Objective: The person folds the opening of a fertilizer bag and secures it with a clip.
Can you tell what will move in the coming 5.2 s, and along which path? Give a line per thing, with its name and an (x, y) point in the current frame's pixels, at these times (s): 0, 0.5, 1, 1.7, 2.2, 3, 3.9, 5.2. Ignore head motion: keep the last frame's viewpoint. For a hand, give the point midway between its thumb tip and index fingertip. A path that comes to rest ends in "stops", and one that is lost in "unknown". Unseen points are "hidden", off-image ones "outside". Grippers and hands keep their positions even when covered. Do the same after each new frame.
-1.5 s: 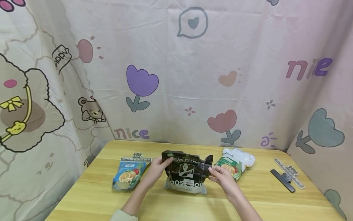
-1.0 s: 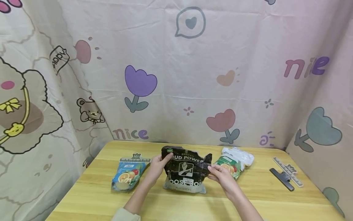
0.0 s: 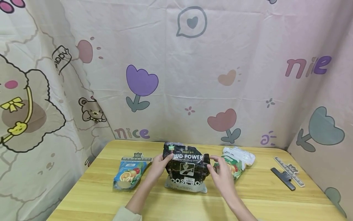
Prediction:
black and gray fertilizer bag: (186, 170) (186, 171) (186, 174) (186, 178) stops
left hand: (169, 156) (167, 153) (173, 155) (177, 170) (178, 172) (178, 173) (182, 172) (181, 168)
right hand: (205, 163) (194, 166) (193, 168) (188, 172) (187, 175) (187, 174) (186, 172) (188, 169)

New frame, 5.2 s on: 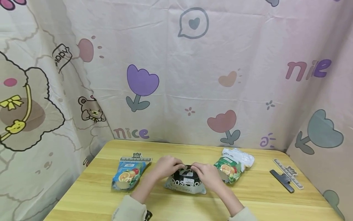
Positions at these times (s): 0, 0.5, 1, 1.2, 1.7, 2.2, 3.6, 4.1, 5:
left hand: (181, 169) (176, 167) (172, 165) (170, 165) (175, 172) (176, 175) (181, 172) (181, 172) (174, 173)
right hand: (187, 170) (191, 169) (196, 170) (197, 169) (186, 171) (185, 174) (185, 173) (186, 172) (191, 172)

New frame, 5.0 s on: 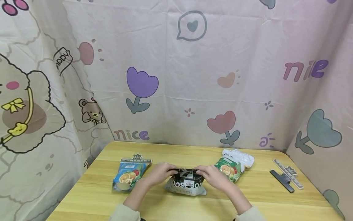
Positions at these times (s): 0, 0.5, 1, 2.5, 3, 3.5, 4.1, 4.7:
left hand: (174, 173) (170, 174) (176, 175) (178, 172) (174, 166) stops
right hand: (191, 173) (192, 173) (189, 175) (186, 171) (193, 170) (198, 171) (194, 168) (189, 166)

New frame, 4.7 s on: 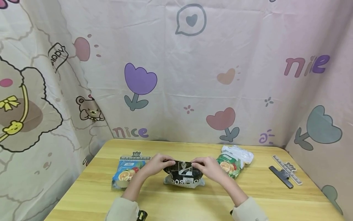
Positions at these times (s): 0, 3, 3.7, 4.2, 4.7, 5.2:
white piano-key clip: (287, 169) hidden (258, 139) (233, 145) (213, 147) (204, 147)

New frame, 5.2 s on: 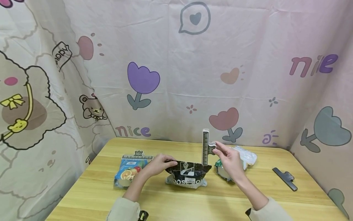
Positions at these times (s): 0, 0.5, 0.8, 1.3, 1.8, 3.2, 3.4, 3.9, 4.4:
white piano-key clip: (206, 147) (198, 152) (189, 155) (182, 159) (183, 160) (188, 161) (188, 160) (188, 156) (188, 152)
left hand: (174, 165) (174, 165) (173, 165) (172, 167) (173, 168) (169, 160) (166, 159) (174, 169) (176, 170)
right hand: (211, 147) (201, 149) (189, 153) (182, 158) (182, 159) (199, 169) (199, 169) (199, 167) (196, 170)

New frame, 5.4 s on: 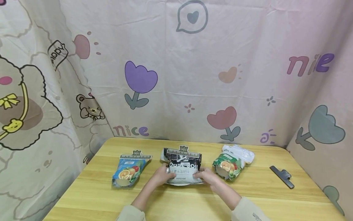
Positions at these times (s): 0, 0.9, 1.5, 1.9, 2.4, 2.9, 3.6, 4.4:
green and white fertilizer bag: (233, 162) (233, 162) (233, 162) (233, 162) (233, 162) (234, 163) (235, 165) (241, 172)
left hand: (168, 171) (168, 173) (192, 156) (210, 158) (217, 163) (220, 170) (224, 178) (230, 166)
right hand: (191, 176) (193, 179) (229, 163) unknown

